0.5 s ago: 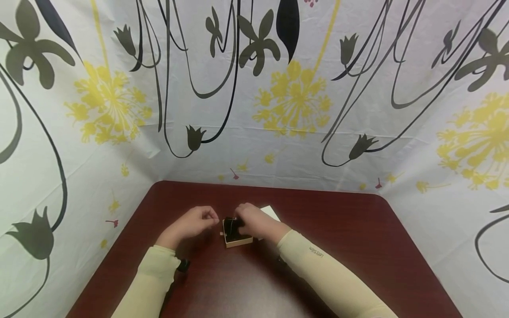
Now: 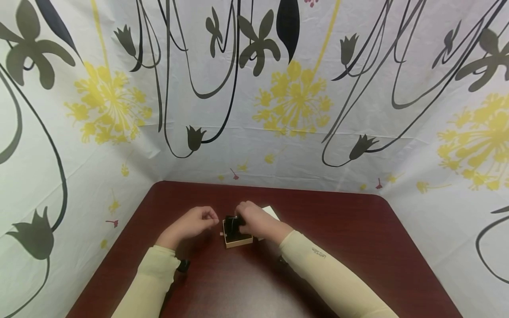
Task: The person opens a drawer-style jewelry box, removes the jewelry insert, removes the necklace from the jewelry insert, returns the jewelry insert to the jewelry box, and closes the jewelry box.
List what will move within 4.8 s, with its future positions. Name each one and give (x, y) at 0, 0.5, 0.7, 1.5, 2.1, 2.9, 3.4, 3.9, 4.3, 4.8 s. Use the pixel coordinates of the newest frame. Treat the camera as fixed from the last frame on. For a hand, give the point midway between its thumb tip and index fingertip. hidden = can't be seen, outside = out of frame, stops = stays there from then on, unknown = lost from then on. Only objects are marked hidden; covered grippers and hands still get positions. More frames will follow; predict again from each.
black jewelry insert: (235, 225) (236, 222) (237, 221) (239, 216) (242, 212) (244, 206) (248, 201) (252, 203) (255, 204) (255, 206)
thin chain necklace: (232, 222) (234, 220) (234, 218) (236, 213) (238, 209) (241, 203) (245, 198) (249, 200) (251, 202) (252, 205)
right hand: (243, 224) (244, 221) (244, 220) (246, 216) (248, 213) (250, 207) (254, 203) (258, 204) (261, 205) (262, 208)

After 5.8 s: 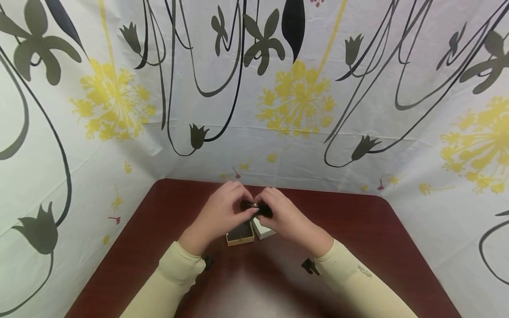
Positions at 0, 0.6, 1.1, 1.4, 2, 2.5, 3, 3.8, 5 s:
left hand: (258, 207) (262, 211) (262, 208) (262, 206) (258, 203) (256, 202) (255, 201) stops

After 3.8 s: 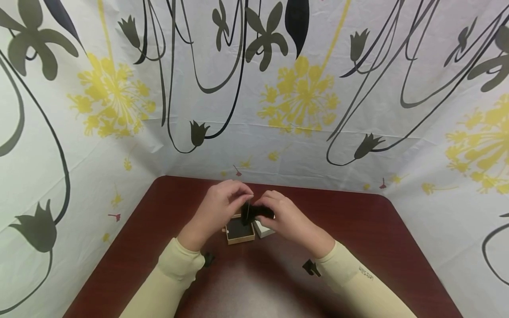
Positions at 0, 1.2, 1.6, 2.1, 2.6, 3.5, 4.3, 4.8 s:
black jewelry insert: (258, 212) (257, 215) (258, 215) (258, 217) (257, 218) (257, 220) stops
left hand: (256, 198) (256, 196) (256, 195) (256, 193) (255, 192) (255, 188) (253, 185) (253, 183)
right hand: (260, 213) (260, 215) (260, 216) (260, 218) (260, 219) (261, 222) stops

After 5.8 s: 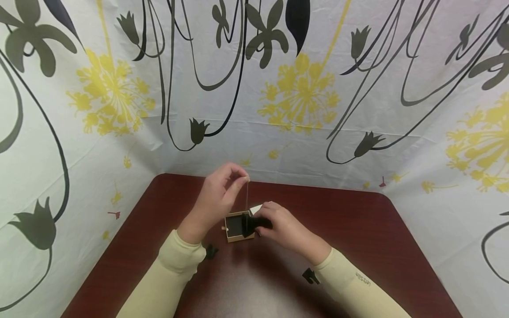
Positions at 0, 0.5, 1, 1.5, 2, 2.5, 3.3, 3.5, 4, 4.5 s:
left hand: (252, 179) (251, 178) (251, 178) (250, 177) (248, 175) (247, 174) (246, 173) (245, 173) (240, 173) (239, 172)

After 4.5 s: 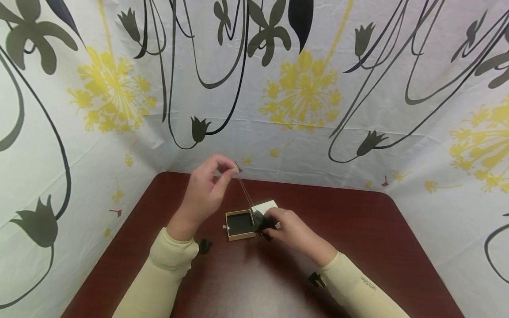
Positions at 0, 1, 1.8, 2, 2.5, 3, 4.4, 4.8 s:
thin chain necklace: (246, 193) (243, 192) (242, 192) (242, 192) (241, 192) (240, 192) (199, 176) (196, 176)
left hand: (241, 171) (236, 169) (233, 167) (231, 167) (230, 165) (229, 166) (198, 148) (190, 146)

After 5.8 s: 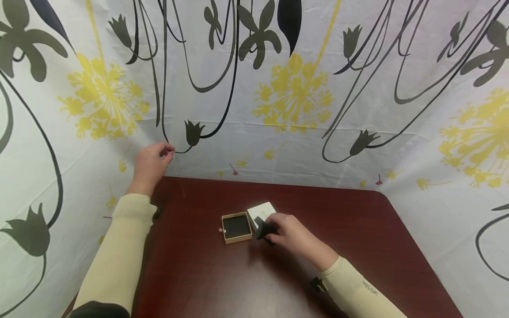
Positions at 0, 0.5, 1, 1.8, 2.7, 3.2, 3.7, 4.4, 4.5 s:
thin chain necklace: (180, 178) (179, 180) (180, 184) (181, 188) (183, 192) (183, 194) stops
left hand: (177, 152) (175, 157) (177, 164) (180, 176) (183, 185) (184, 188) (185, 192) (188, 195) (188, 195)

